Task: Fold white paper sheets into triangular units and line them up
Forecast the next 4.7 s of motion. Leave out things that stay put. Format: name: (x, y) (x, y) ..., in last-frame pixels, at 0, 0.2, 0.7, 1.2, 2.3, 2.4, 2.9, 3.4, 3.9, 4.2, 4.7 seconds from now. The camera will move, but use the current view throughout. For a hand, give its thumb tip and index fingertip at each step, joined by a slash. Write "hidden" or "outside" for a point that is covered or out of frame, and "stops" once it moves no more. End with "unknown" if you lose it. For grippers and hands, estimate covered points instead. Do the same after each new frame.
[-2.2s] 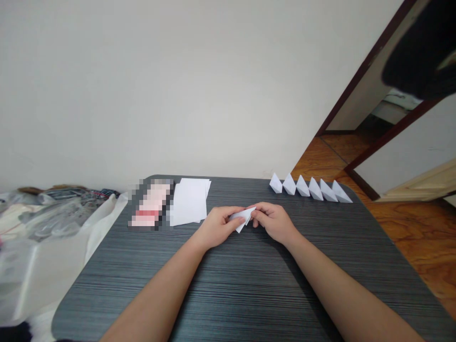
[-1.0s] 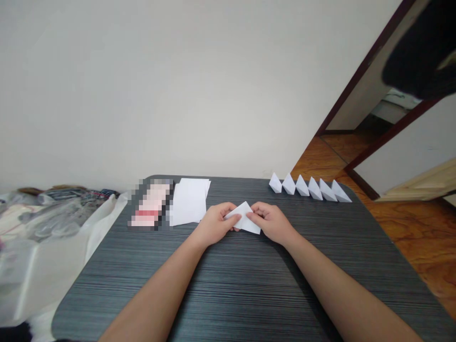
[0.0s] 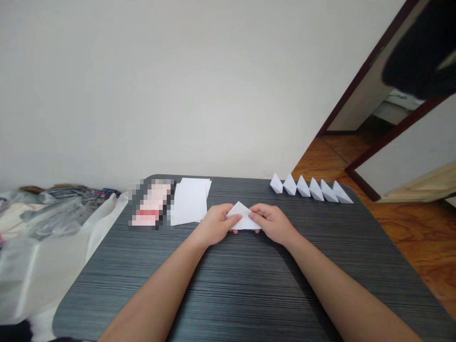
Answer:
left hand: (242, 216)/(242, 220) (240, 214)/(242, 219) (237, 208)/(240, 217) (241, 215)/(243, 219) (242, 218)/(243, 225) (241, 215)/(242, 222) (242, 215)/(245, 211) (242, 213)/(243, 215) (242, 216)/(243, 215) (243, 216)/(243, 215) (243, 218)/(243, 223)
right hand: (250, 215)/(248, 219) (252, 214)/(249, 219) (254, 210)/(251, 213) (251, 218)/(248, 212) (252, 215)/(252, 219) (253, 213)/(253, 216) (255, 210)/(255, 212) (255, 210)/(253, 207) (252, 213)/(251, 207) (247, 220)/(249, 219) (248, 219)/(248, 221)

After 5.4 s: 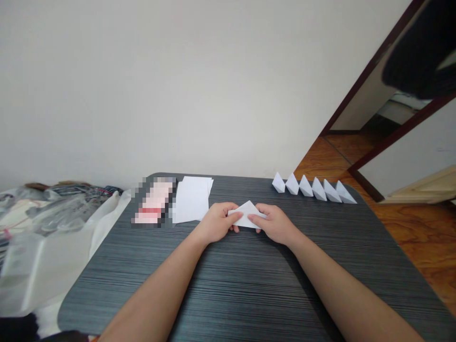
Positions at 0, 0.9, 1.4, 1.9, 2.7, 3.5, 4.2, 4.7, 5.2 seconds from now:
folded white paper: (247, 214) (245, 209) (244, 204) (245, 204) (249, 217) (248, 221) (246, 210) (245, 209) (244, 212)
left hand: (243, 213)/(243, 220) (239, 206)/(243, 207) (235, 202)/(238, 201) (234, 201)/(237, 200) (239, 209)/(240, 200) (237, 205)/(242, 216) (238, 206)/(239, 207) (239, 208)/(242, 209) (240, 211)/(243, 217)
right hand: (251, 217)/(250, 220) (255, 211)/(256, 220) (257, 208)/(259, 218) (257, 208)/(260, 217) (257, 208)/(251, 200) (255, 212)/(248, 208) (255, 211)/(252, 209) stops

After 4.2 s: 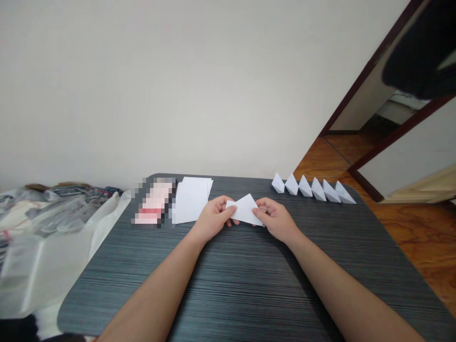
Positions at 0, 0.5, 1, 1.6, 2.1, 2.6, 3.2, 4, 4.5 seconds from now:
folded white paper: (245, 210) (245, 209) (243, 213) (240, 209) (240, 209) (240, 210) (240, 209) (243, 203) (245, 201)
left hand: (238, 206)/(239, 207) (239, 208)/(241, 209) (240, 211)/(242, 217) (239, 208)/(241, 211) (239, 207)/(241, 210) (238, 207)/(240, 213) (237, 207)/(240, 213) (237, 207)/(237, 196) (238, 208)/(239, 211)
right hand: (254, 211)/(252, 209) (255, 208)/(253, 210) (254, 210)/(250, 211) (258, 213)/(250, 205) (257, 218)/(244, 212) (251, 222)/(243, 216) (253, 220)/(244, 217) (259, 207)/(252, 208) (260, 206)/(253, 207)

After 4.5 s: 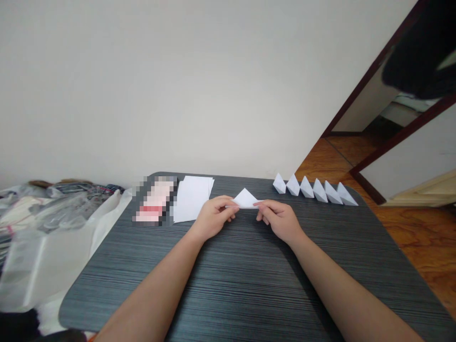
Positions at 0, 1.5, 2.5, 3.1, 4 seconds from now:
folded white paper: (245, 200) (242, 206) (242, 207) (244, 208) (244, 210)
left hand: (238, 208)/(240, 211) (242, 213)/(242, 205) (241, 211)/(241, 211) (242, 212)/(241, 213) (248, 218)/(247, 213)
right hand: (261, 206)/(253, 207) (256, 210)/(252, 204) (255, 210)/(255, 218) (252, 214)/(253, 219) (251, 217)/(252, 223)

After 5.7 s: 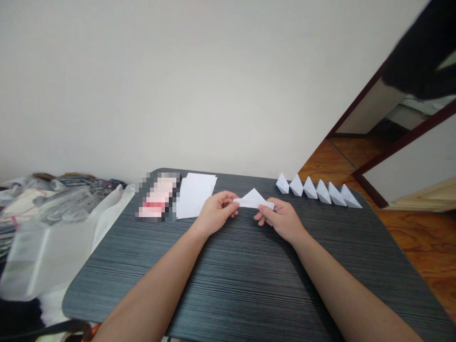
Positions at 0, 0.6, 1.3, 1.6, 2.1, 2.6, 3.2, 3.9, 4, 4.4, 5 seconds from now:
folded white paper: (253, 200) (248, 200) (244, 205) stops
left hand: (240, 204)/(240, 200) (241, 206)/(241, 205) (245, 209)/(243, 205) (244, 208)/(242, 203) (244, 209)/(242, 203) (243, 208)/(242, 203) (243, 209)/(243, 206) (248, 213)/(249, 216) (248, 213)/(250, 215) stops
right hand: (260, 207)/(260, 214) (262, 205)/(261, 212) (259, 207)/(258, 217) (261, 205)/(262, 203) (262, 207)/(262, 201) (261, 208)/(261, 202) (261, 208)/(259, 205) (259, 210)/(258, 212) (260, 209)/(259, 207) (260, 210)/(255, 206) (258, 212)/(252, 209)

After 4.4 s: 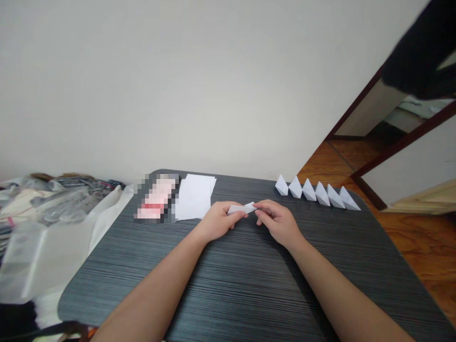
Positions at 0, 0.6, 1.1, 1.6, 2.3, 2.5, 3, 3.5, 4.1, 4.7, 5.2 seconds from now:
folded white paper: (242, 209) (242, 209) (242, 212) (242, 212) (242, 212) (241, 213) (241, 218) stops
left hand: (245, 211)/(247, 217) (245, 212)/(249, 215) (246, 215)/(248, 220) (247, 216)/(247, 202) (244, 215)/(247, 217) (244, 215)/(247, 217) (247, 214)/(248, 218) stops
right hand: (259, 213)/(253, 209) (257, 214)/(251, 212) (257, 211)/(256, 220) (257, 212)/(258, 221) (256, 212)/(254, 210) (257, 212)/(256, 219) (254, 215)/(254, 221) (254, 216)/(253, 222) stops

